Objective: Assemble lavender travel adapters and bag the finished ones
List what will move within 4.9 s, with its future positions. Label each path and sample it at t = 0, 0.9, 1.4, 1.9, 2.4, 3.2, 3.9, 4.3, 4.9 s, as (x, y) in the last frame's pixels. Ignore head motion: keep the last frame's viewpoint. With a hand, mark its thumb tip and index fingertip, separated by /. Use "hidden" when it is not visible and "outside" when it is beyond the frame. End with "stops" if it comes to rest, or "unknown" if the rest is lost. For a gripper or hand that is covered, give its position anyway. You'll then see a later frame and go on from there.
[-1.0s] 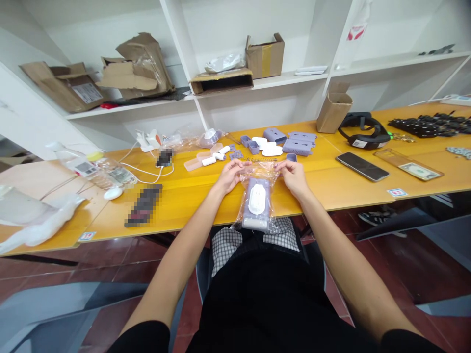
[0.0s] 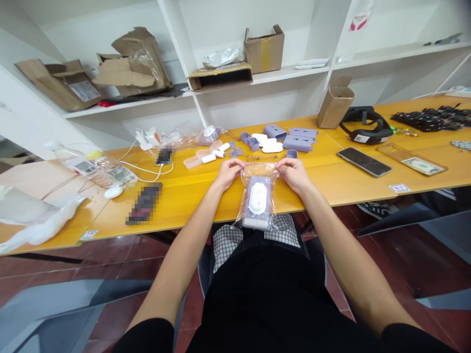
lavender adapter in clear plastic bag: (258, 199) (256, 196) (254, 197) (256, 199) (256, 203) (257, 202) (253, 178) stops
left hand: (246, 167)/(241, 167) (247, 168)/(245, 173) (248, 176)/(245, 171) (254, 184)/(258, 177) (249, 192)/(252, 181) (251, 187)/(251, 173) (249, 193)/(243, 170) (243, 189)/(244, 169) (243, 189)/(243, 169)
right hand: (276, 168)/(277, 168) (268, 166)/(269, 178) (269, 179)/(267, 173) (269, 188)/(258, 173) (272, 196)/(263, 185) (271, 192)/(261, 178) (270, 191)/(269, 171) unknown

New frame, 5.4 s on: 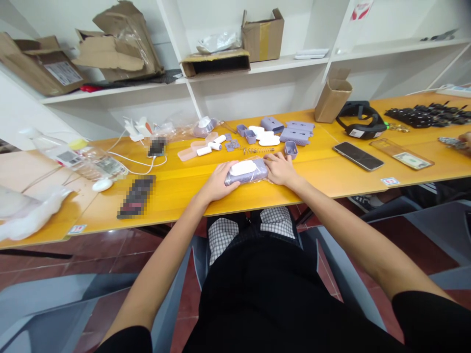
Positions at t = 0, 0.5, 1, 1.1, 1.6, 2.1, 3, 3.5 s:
lavender adapter in clear plastic bag: (247, 171) (248, 171) (247, 171) (247, 171) (247, 171) (247, 171) (249, 168) (222, 101)
left hand: (239, 183)/(240, 163) (240, 183)/(240, 163) (228, 176)/(223, 156) (218, 173)/(216, 159) (217, 181)/(217, 171) (217, 182)/(217, 172) (239, 182)/(244, 160) (223, 115)/(211, 100)
right hand: (264, 167)/(261, 164) (265, 165)/(260, 160) (278, 156)/(273, 153) (282, 164)/(279, 158) (288, 174)/(285, 165) (287, 175)/(286, 165) (290, 176)/(290, 166) (290, 177)/(290, 166)

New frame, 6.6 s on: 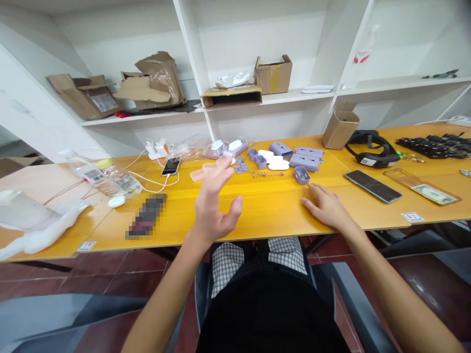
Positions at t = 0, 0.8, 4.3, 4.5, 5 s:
lavender slotted adapter housing: (304, 163) (321, 176) (283, 196) (276, 191) (273, 192)
left hand: (238, 196)/(235, 169) (254, 212)/(254, 201) (205, 175)/(200, 157) (221, 178)/(224, 165) (219, 183)/(223, 173)
right hand: (304, 198)/(307, 185) (320, 186)/(324, 184) (282, 195)/(286, 185) (274, 188)/(277, 179) (274, 188)/(274, 181)

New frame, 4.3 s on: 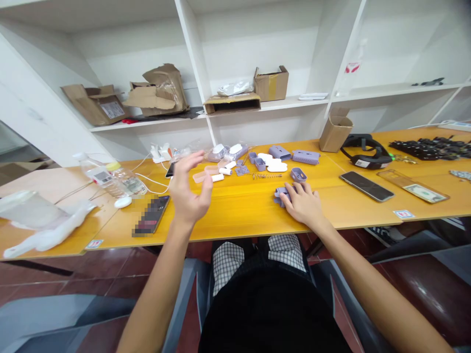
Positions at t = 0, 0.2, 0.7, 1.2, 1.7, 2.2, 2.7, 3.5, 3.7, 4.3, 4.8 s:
lavender slotted adapter housing: (282, 196) (275, 191) (273, 192) (280, 205) (273, 199) (274, 191) (273, 192) (271, 193) (271, 194) (273, 194) (272, 197)
small white adapter insert: (217, 177) (217, 177) (222, 179) (222, 182) (252, 194) (256, 194) (256, 193) (255, 192) (255, 193) (257, 193) (256, 198)
left hand: (209, 175)/(204, 158) (223, 179)/(225, 167) (221, 185)/(225, 175) (224, 183)/(223, 176) (257, 193)/(250, 185) (261, 191)/(259, 186) (258, 190)/(251, 183) (259, 189)/(251, 184) (259, 189)/(256, 189) (258, 205)/(260, 188) (257, 208)/(260, 194)
right hand: (281, 195)/(285, 186) (273, 188)/(277, 180) (273, 188)/(274, 182) (278, 200)/(267, 195) (280, 206)/(266, 198) (272, 203)/(272, 181) (271, 204)/(270, 181) (270, 204)/(268, 182) (269, 206)/(267, 183) (270, 206)/(270, 184) (271, 207)/(268, 189)

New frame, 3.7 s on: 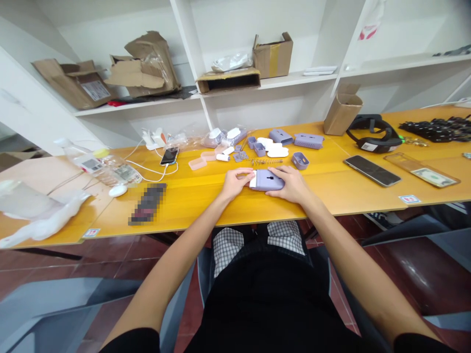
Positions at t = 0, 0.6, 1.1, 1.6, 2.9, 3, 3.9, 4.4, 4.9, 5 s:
left hand: (257, 175)/(254, 175) (256, 192)/(258, 174) (255, 195)/(258, 180) (254, 195)/(258, 182) (257, 199)/(257, 183) (257, 199)/(257, 183) (256, 193)/(256, 183) stops

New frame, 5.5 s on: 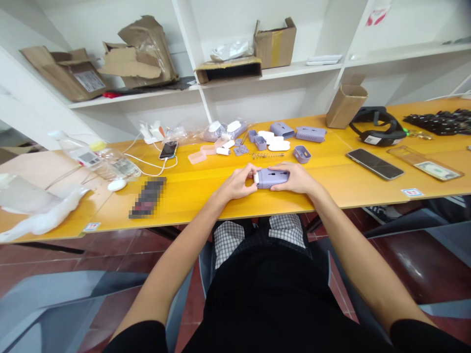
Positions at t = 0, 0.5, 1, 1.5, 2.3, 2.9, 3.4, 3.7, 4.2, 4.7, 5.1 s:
left hand: (256, 186)/(255, 178) (255, 187)/(255, 177) (255, 188)/(253, 185) (257, 176)/(255, 180) (257, 169)/(256, 172) (253, 166)/(255, 166) (233, 179)/(247, 162) (233, 178)/(248, 168) (236, 178)/(248, 168) (236, 178)/(250, 170) (235, 179)/(249, 166)

